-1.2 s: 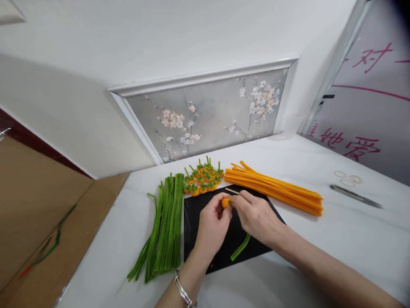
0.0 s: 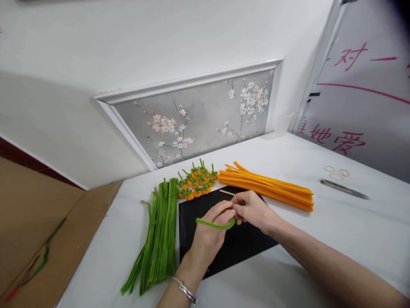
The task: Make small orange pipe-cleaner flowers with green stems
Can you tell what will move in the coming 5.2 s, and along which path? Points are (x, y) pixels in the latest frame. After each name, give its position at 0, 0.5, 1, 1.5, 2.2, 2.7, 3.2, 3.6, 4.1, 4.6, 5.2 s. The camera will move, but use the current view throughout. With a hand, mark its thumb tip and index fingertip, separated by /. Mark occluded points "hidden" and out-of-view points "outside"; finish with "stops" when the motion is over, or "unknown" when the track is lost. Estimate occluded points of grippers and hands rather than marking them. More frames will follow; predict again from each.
orange pipe-cleaner flower with green stem: (232, 219) (226, 215) (223, 215) (218, 210) (220, 212) (233, 223) (227, 212) (222, 210) (220, 209) (218, 213) (216, 230)
left hand: (227, 219)/(239, 212) (223, 215)/(229, 213) (219, 210)/(223, 209) (221, 207)/(221, 212) (225, 217)/(227, 218) (231, 222)/(238, 227) (224, 214)/(227, 217) (219, 208)/(219, 212) (216, 208)/(219, 210) (218, 203)/(221, 205) (217, 210)/(213, 210)
right hand: (232, 209)/(231, 212) (229, 216)/(228, 219) (233, 219)/(230, 221) (226, 221)/(222, 222) (227, 215)/(227, 219) (225, 208)/(229, 217) (226, 197)/(226, 203) (228, 205)/(224, 210) (224, 208)/(223, 201) (220, 217)/(220, 215) (219, 233)/(219, 228)

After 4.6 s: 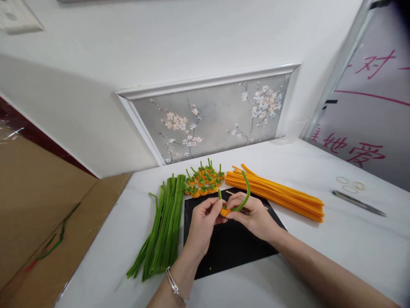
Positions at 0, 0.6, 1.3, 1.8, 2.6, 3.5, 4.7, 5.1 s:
orange pipe-cleaner flower with green stem: (225, 211) (222, 227) (226, 222) (220, 206) (226, 208) stops
left hand: (225, 202)/(227, 204) (224, 208)/(220, 208) (214, 197)/(222, 196) (224, 210)/(222, 199) (226, 209)/(225, 206) (223, 207)/(228, 209) (225, 214)/(232, 209) (226, 210)/(227, 202)
right hand: (226, 215)/(227, 213) (225, 231)/(225, 226) (230, 226)/(230, 221) (234, 215)/(242, 217) (234, 208)/(229, 208) (232, 208)/(229, 209) (227, 207)/(231, 212) (232, 207)/(233, 214)

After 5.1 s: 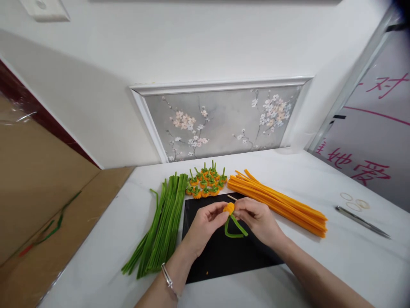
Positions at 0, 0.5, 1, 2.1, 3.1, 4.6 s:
left hand: (229, 213)/(230, 205) (233, 217)/(230, 205) (233, 212)/(232, 209) (231, 216)/(230, 204) (237, 217)/(241, 208) (234, 218)/(239, 216)
right hand: (235, 211)/(236, 219) (234, 212)/(232, 206) (235, 208)/(232, 211) (238, 211)/(232, 213) (236, 203)/(238, 215) (239, 202)/(235, 201)

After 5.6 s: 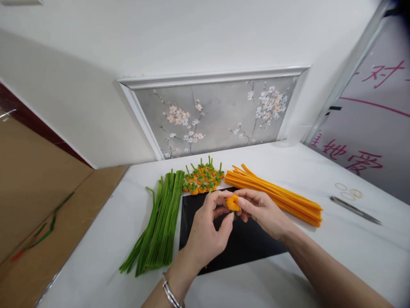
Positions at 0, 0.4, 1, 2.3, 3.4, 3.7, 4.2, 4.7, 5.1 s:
left hand: (233, 215)/(232, 196) (233, 207)/(228, 200) (235, 209)/(232, 199) (229, 203)/(226, 195) (229, 209)/(229, 203) (231, 214)/(232, 206) (232, 212)/(235, 212) (226, 209)/(230, 206) (227, 214)/(235, 211)
right hand: (238, 201)/(230, 198) (234, 201)/(232, 200) (234, 200)/(231, 199) (239, 200)/(234, 202) (236, 204)/(230, 206) (237, 205)/(233, 209) (238, 208)/(233, 213) (237, 200)/(238, 210) (233, 208)/(235, 216)

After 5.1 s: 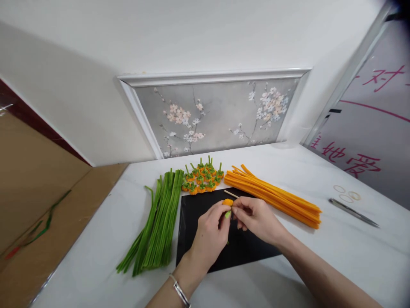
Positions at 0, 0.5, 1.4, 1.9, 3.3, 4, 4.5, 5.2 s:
left hand: (226, 214)/(234, 211) (231, 213)/(233, 213) (233, 211)/(231, 212) (227, 202)/(223, 196) (230, 209)/(231, 208) (227, 204)/(228, 204) (227, 209)/(233, 207) (229, 209)/(232, 209)
right hand: (233, 208)/(234, 216) (241, 206)/(235, 211) (237, 200)/(237, 205) (235, 204)/(234, 207) (234, 209)/(232, 214) (236, 205)/(233, 203) (231, 208)/(233, 213) (230, 209)/(234, 209)

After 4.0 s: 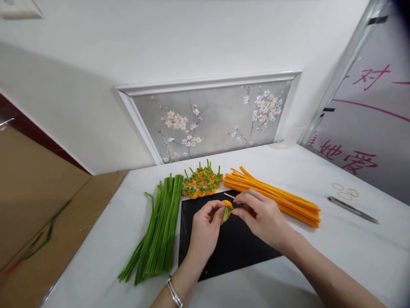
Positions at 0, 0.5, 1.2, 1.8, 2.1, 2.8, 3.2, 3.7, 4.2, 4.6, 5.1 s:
orange pipe-cleaner flower with green stem: (227, 206) (230, 209) (230, 210) (233, 217) (229, 207) (230, 209) (228, 213) (231, 220) (229, 212) (232, 213) (227, 211)
left hand: (226, 208)/(227, 207) (227, 212)/(232, 210) (228, 212)/(231, 212) (234, 213)/(232, 214) (227, 210)/(229, 211) (227, 212)/(232, 209) (228, 214)/(232, 212) (233, 217)/(235, 214) (230, 211)/(231, 207) (229, 206)/(231, 205) (229, 207)/(226, 198)
right hand: (235, 208)/(232, 206) (231, 211)/(232, 216) (229, 212)/(234, 212) (233, 212)/(233, 218) (237, 200)/(240, 213) (237, 210)/(232, 217) (237, 209)/(230, 213) (237, 210)/(234, 218) (239, 202)/(232, 201) (236, 205)/(232, 208) (237, 202)/(236, 205)

